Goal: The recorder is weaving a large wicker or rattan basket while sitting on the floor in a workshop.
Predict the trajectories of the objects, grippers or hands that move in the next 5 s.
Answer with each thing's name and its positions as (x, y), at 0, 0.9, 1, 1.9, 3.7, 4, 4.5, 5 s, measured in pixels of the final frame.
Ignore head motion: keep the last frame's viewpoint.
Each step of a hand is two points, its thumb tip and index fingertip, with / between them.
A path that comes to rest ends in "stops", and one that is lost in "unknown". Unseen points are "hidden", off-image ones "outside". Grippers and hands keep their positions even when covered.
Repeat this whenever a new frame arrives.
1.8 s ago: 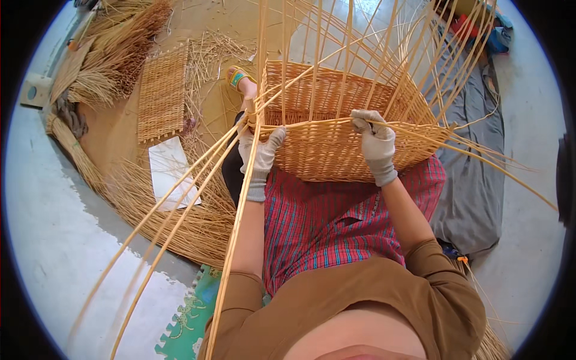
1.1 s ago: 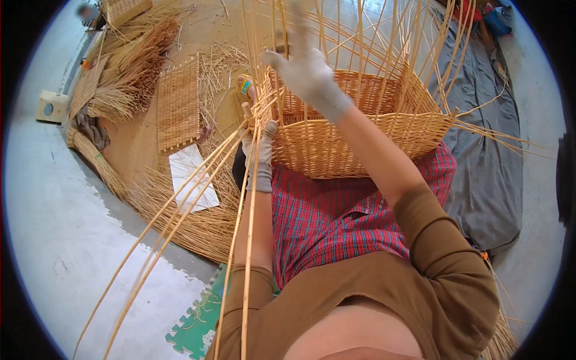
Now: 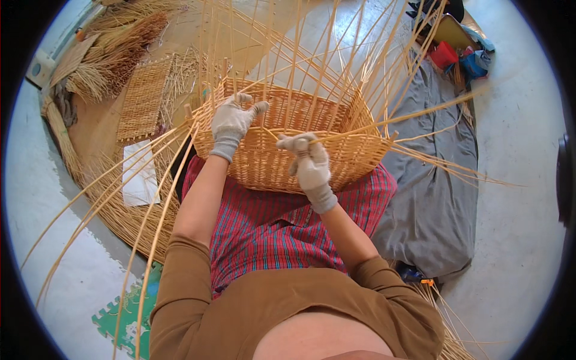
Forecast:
long wicker weaving strand: (364, 127) (409, 111) (399, 143) (419, 115) hidden hidden hidden hidden
long wicker weaving strand: hidden hidden hidden hidden (223, 49) (331, 130) (356, 141) (351, 122)
left hand: (264, 112)/(242, 96) (300, 102)/(290, 105) (286, 100)/(284, 98) (354, 148)/(370, 131) (240, 116)/(243, 108) (248, 117)/(250, 118) (273, 115)/(263, 112) (279, 119)/(269, 115)
right hand: (319, 132)/(305, 135) (336, 135)/(337, 130) (363, 133)/(367, 129) (391, 134)/(401, 122) (251, 62)/(241, 44) (304, 126)/(314, 109) (322, 129)/(323, 128) (332, 134)/(341, 117)

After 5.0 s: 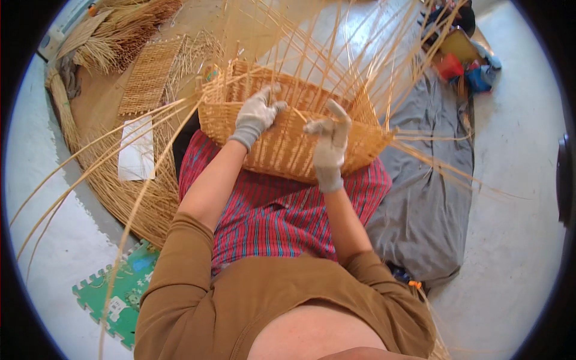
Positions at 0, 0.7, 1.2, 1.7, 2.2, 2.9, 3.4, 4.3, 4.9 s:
rectangular wicker basket: (290, 122) (292, 127) (296, 127) (289, 126) (285, 125) (274, 113) (269, 106) (269, 105) (285, 111)
long wicker weaving strand: (351, 112) (401, 145) (401, 84) (420, 135) hidden hidden hidden hidden hidden
long wicker weaving strand: hidden hidden hidden hidden (166, 200) (313, 96) (299, 182) (253, 27) (284, 32)
left hand: (281, 106)/(272, 102) (316, 114)/(314, 108) (356, 118)/(348, 119) (257, 132)/(255, 123) (184, 143)/(186, 126) (223, 115)/(209, 92) (230, 116)/(209, 97) (217, 137)/(213, 125) (256, 107)/(255, 114)
right hand: (331, 124)/(342, 108) (374, 137)/(383, 127) (399, 99)/(401, 88) (362, 136)/(376, 118) (170, 211)/(162, 195) (283, 106)/(281, 104) (267, 124)/(267, 118) (247, 49)/(243, 41) (282, 41)/(277, 25)

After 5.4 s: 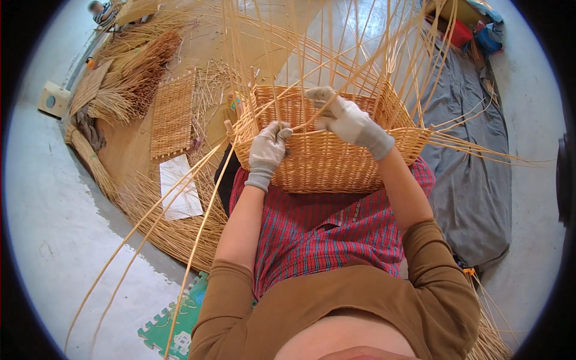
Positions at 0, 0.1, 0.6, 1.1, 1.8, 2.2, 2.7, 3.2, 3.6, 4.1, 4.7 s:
rectangular wicker basket: (326, 138) (328, 139) (336, 141) (346, 139) (348, 139) (354, 143) (350, 143) (358, 140) (367, 140) (373, 140) (361, 138)
long wicker weaving strand: (347, 83) (296, 63) (381, 112) (405, 169) (305, 27) (321, 40) (432, 111) (357, 49) (457, 114) (436, 76) (472, 141)
left hand: (286, 129)/(286, 131) (282, 129)/(280, 128) (289, 131)/(286, 131) (298, 123)/(302, 130) (333, 122)/(326, 133) (319, 115)/(311, 123) (331, 106)/(320, 107) (361, 119)/(355, 117) (369, 102)/(354, 85) (399, 120)/(393, 123) (424, 130)/(421, 118)
right hand: (314, 113)/(304, 89) (301, 100)/(291, 72) (366, 119)/(352, 108) (336, 142)/(322, 149) (342, 77)/(345, 44) (336, 63)/(328, 38) (398, 128)/(392, 117) (384, 84)/(390, 63) (421, 126)/(423, 116) (442, 95)/(448, 87) (424, 142)/(426, 126)

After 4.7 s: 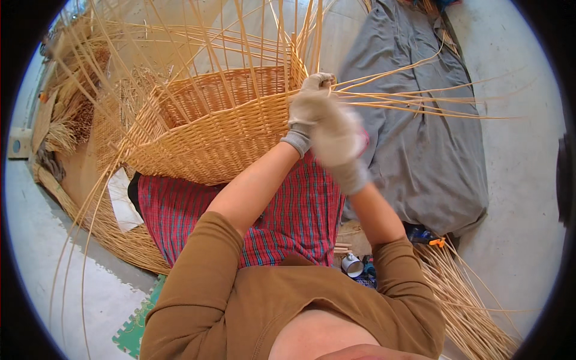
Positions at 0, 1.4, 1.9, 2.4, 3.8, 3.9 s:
long wicker weaving strand: hidden hidden (137, 76) (112, 78) (139, 53) (148, 53)
left hand: (332, 93)/(327, 79) (149, 160)/(138, 149) (150, 162)/(141, 150) (149, 161)/(141, 153) (172, 125)/(173, 131) (173, 125)/(174, 132)
right hand: (326, 107)/(326, 86) (141, 129)/(149, 103) (133, 96)/(148, 81) (104, 99)/(108, 85) (156, 90)/(154, 61) (155, 86)/(155, 56)

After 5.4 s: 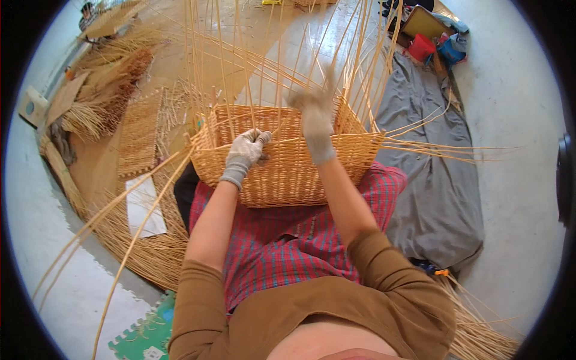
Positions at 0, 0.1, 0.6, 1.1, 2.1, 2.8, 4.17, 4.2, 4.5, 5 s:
rectangular wicker basket: (286, 153) (294, 152) (288, 151) (287, 152) (289, 154) (276, 151) (276, 151) (276, 151) (272, 147) (263, 143)
long wicker weaving strand: (311, 85) (365, 131) (388, 145) (394, 135) (413, 148) hidden hidden hidden hidden hidden
long wicker weaving strand: hidden hidden hidden hidden hidden (99, 220) (232, 191) (257, 167) (308, 136) (266, 113)
left hand: (269, 131)/(266, 137) (281, 131)/(277, 135) (302, 126)/(294, 117) (312, 131)/(308, 122) (339, 120)/(336, 124) (182, 154)/(179, 151) (166, 148)/(164, 135) (159, 148)/(162, 137) (204, 142)/(202, 130) (213, 140)/(205, 137)
right hand: (307, 96)/(320, 72) (339, 135)/(347, 120) (359, 137)/(364, 134) (358, 145)/(356, 136) (348, 152)/(360, 133) (260, 190)/(257, 171) (225, 195)/(233, 197) (244, 164)/(248, 174) (279, 144)/(278, 143) (273, 116)/(276, 95)

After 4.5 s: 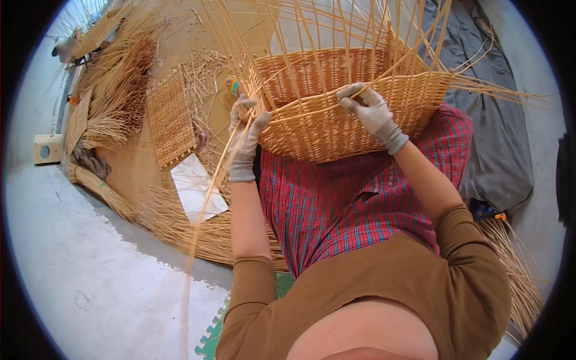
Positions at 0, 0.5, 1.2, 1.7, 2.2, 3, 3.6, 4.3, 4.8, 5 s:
rectangular wicker basket: (347, 103) (337, 102) (359, 106) (370, 101) (390, 96) (367, 112) (333, 109) (353, 105) (364, 101) (365, 100)
long wicker weaving strand: (373, 83) (325, 64) (279, 8) (356, 13) (440, 29) hidden hidden hidden hidden hidden
long wicker weaving strand: hidden hidden hidden hidden hidden (232, 304) (271, 39) (432, 65) (477, 74) (489, 70)
left hand: (253, 112)/(245, 99) (264, 108)/(251, 106) (308, 85)/(310, 100) (351, 106)/(358, 80) (373, 98)/(387, 72) (390, 169)/(395, 152) (290, 127)/(294, 96) (340, 105)/(351, 78) (402, 94)/(416, 69) (401, 93)/(417, 66)
right hand: (343, 96)/(341, 95) (334, 67)/(332, 43) (307, 38)/(294, 6) (372, 37)/(364, 16) (424, 42)/(429, 20) (347, 142)/(329, 124) (305, 38)/(298, 15) (403, 80)/(414, 59) (441, 67)/(446, 52) (456, 54)/(452, 43)

